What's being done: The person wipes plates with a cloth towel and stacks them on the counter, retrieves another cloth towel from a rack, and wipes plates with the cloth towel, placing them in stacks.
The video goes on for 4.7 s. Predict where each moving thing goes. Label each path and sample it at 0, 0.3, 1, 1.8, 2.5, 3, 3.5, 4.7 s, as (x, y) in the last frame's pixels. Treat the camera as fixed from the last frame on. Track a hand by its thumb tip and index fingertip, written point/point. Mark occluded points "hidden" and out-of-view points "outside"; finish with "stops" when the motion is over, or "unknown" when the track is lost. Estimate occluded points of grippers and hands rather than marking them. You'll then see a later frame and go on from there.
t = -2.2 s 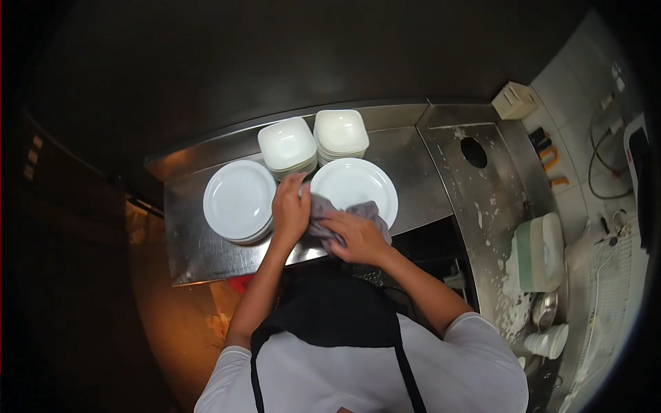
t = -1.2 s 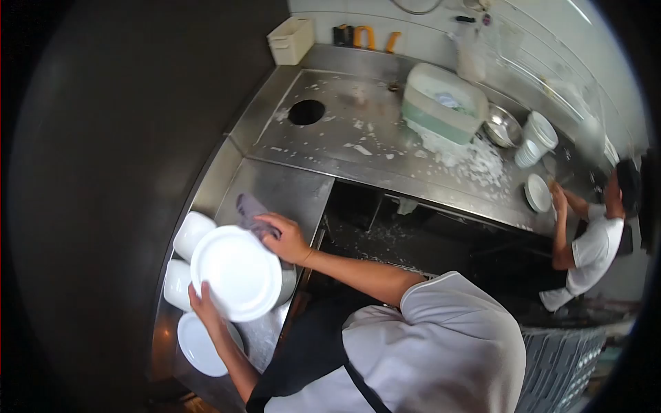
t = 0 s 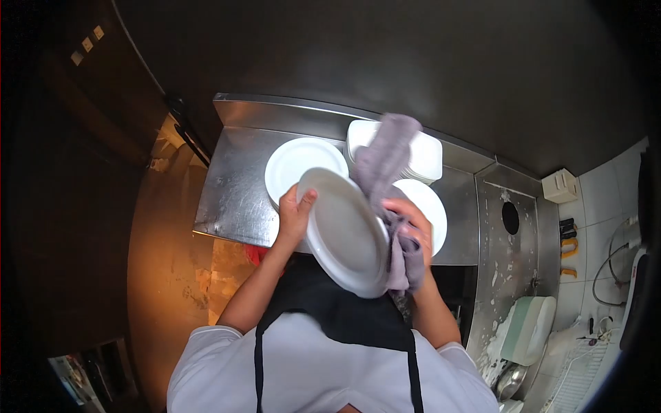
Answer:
gray-purple cloth towel: (390, 191) (350, 238) (330, 253) (425, 191) (399, 193) (414, 197) (446, 226) (343, 210)
round white plate: (344, 233) (323, 243) (301, 270) (290, 181) (309, 175) stops
round white plate: (418, 215) (418, 215) (418, 215) (418, 215) (418, 215) (418, 215) (421, 216) (360, 273)
left hand: (312, 188)/(315, 184) (301, 192)/(311, 197) (279, 211)/(282, 188) (259, 174)/(259, 175) (281, 177)/(267, 167) (394, 183)/(386, 177) (412, 193)/(405, 185) (329, 229)/(324, 210)
right hand: (397, 230)/(377, 205) (360, 257)/(342, 233) (336, 257)/(321, 244) (425, 189)/(436, 180) (390, 219)/(399, 208) (405, 215)/(410, 208) (450, 234)/(456, 221) (372, 248)/(348, 229)

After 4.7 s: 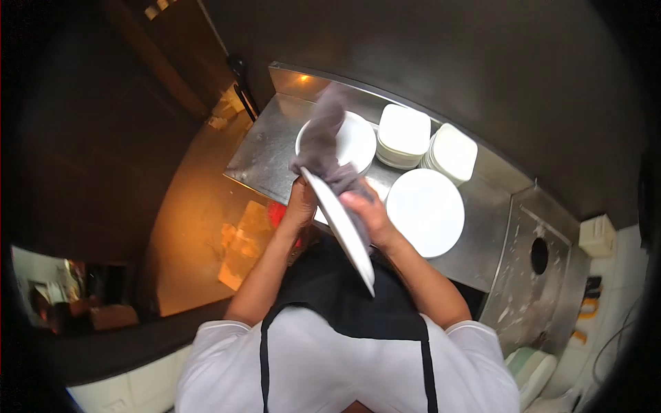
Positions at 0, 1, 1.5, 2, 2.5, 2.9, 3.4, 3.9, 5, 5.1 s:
gray-purple cloth towel: (328, 155) (386, 280) (433, 127) (439, 200) (438, 202) (427, 219) (433, 228) (477, 187) (418, 226) (446, 184)
round white plate: (339, 231) (341, 223) (352, 189) (338, 147) (346, 147) (341, 142) stops
round white plate: (426, 213) (426, 213) (426, 213) (426, 213) (426, 213) (426, 213) (424, 210) (430, 203) (371, 163) (388, 188)
left hand: (322, 180)/(329, 168) (303, 180)/(316, 169) (318, 148)/(325, 146) (292, 139)/(288, 145) (300, 143)/(290, 143) (342, 142)/(348, 137) (418, 178)/(410, 173) (419, 165)/(416, 160) (332, 131)/(340, 133) (359, 145)/(363, 144)
right hand: (345, 197)/(334, 179) (366, 226)/(349, 218) (485, 135)/(463, 116) (425, 191)/(444, 179) (438, 208)/(450, 195) (437, 237)/(442, 218) (431, 250)/(436, 229) (498, 192)/(491, 180) (433, 207)/(432, 194) (458, 200)/(450, 187)

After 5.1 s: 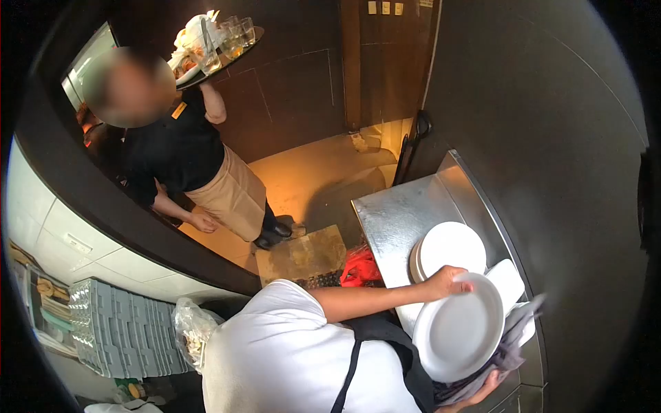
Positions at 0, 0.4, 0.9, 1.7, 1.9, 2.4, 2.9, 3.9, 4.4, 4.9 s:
gray-purple cloth towel: (498, 356) (507, 358) (520, 361) (505, 376) (500, 365) (500, 352) (492, 360) (500, 346) (503, 338) (501, 337)
round white plate: (460, 327) (452, 334) (452, 333) (435, 277) (431, 255) (438, 268) (441, 259) stops
left hand: (473, 286)/(473, 283) (479, 300)/(483, 290) (489, 305)/(482, 301) (463, 262)/(457, 261) (450, 238)/(445, 236) (457, 242)/(455, 235) (490, 273)/(496, 274) (495, 317)/(494, 317) (489, 299)/(493, 291) (501, 313)/(500, 310)
right hand: (495, 374)/(498, 359) (448, 359)/(446, 349) (510, 372)/(526, 355) (523, 372)/(523, 362) (505, 363)/(514, 361) (482, 362)/(497, 354) (482, 361)/(488, 364) (495, 335)/(503, 339) (497, 330)/(508, 337) (490, 330)/(504, 337)

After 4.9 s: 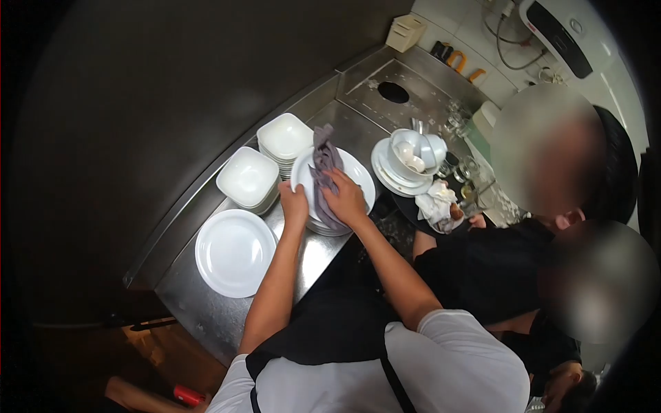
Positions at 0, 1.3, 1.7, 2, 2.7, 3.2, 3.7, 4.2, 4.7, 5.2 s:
gray-purple cloth towel: (327, 176) hidden (423, 258) (452, 267) (415, 281) (361, 196) (352, 191) (350, 184) (366, 189) (373, 175)
round white plate: (333, 186) (377, 277) (386, 286) (369, 266) (320, 298) (253, 291) (268, 277) (272, 270) stops
round white plate: hidden (369, 204) (369, 204) (369, 204) (369, 204) (369, 204) (369, 204) (369, 204) (367, 198) (375, 238)
left hand: (299, 183)/(295, 183) (378, 355)/(337, 328) (380, 322)/(360, 299) (359, 310)/(344, 292) (283, 320)/(280, 312) (237, 318)/(233, 315) (257, 307)/(237, 307) (334, 217)/(325, 209) (333, 192)/(322, 190) (332, 231)/(322, 219)
right hand: (325, 192)/(326, 172) (434, 302)/(416, 296) (449, 294)/(427, 283) (424, 277)/(405, 269) (395, 272)/(375, 274) (346, 204)/(343, 181) (344, 205)/(339, 188) (344, 206)/(340, 190) (383, 216)/(383, 200) (399, 189)/(377, 181)

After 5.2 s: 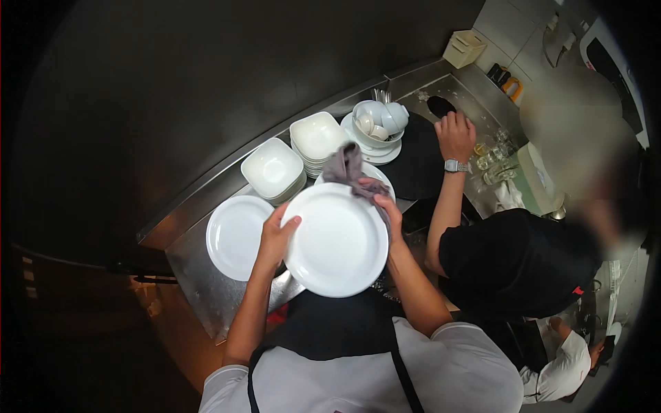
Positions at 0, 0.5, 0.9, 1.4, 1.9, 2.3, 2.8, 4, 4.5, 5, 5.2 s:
gray-purple cloth towel: (353, 173) (337, 210) (320, 249) (260, 260) (306, 286) (250, 260) (300, 294) (365, 192) (354, 200) (357, 201) (379, 177)
round white plate: (335, 240) (327, 266) (286, 269) (278, 293) (251, 272) (267, 298) (240, 276) (246, 232) stops
left hand: (299, 217)/(297, 204) (279, 240)/(256, 214) (254, 239)/(257, 232) (230, 253)/(226, 235) (212, 246)/(218, 235) (231, 243)/(239, 224) (203, 259)/(210, 251) (216, 242)/(215, 240) (287, 221)/(287, 209) (323, 184)/(312, 181) (322, 180)/(311, 179)
right hand: (376, 197)/(360, 182) (332, 268)/(317, 260) (330, 281)/(315, 245) (269, 273)/(263, 262) (299, 298)/(288, 269) (251, 272)/(237, 254) (283, 277)/(276, 271) (363, 200)/(369, 180) (371, 216)/(371, 199) (377, 223)/(373, 205) (385, 189)/(387, 173)

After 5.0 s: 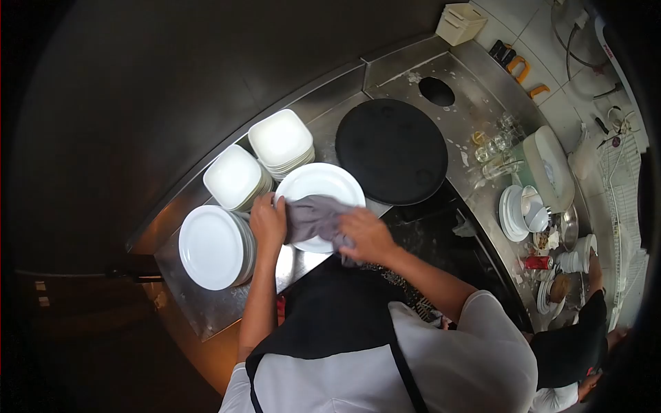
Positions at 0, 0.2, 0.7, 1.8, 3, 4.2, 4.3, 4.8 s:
gray-purple cloth towel: (318, 220) (346, 189) (325, 218) (341, 320) (284, 283) (332, 210) (327, 219) (341, 204)
round white plate: (320, 206) (319, 204) (323, 240) (263, 281) (206, 263) (228, 275) stops
left hand: (280, 200)/(269, 196) (280, 195)/(268, 194) (274, 226)/(264, 209) (218, 246)/(222, 231) (178, 275)/(185, 270) (195, 271)/(181, 262) (226, 262)/(215, 248) (289, 229)/(281, 214)
right hand: (342, 245)/(337, 224) (354, 203)/(356, 183) (332, 217)/(314, 215) (316, 302)/(303, 272) (260, 252)/(265, 253) (287, 209)/(288, 199) (282, 230)/(281, 217) (317, 199)/(321, 186)

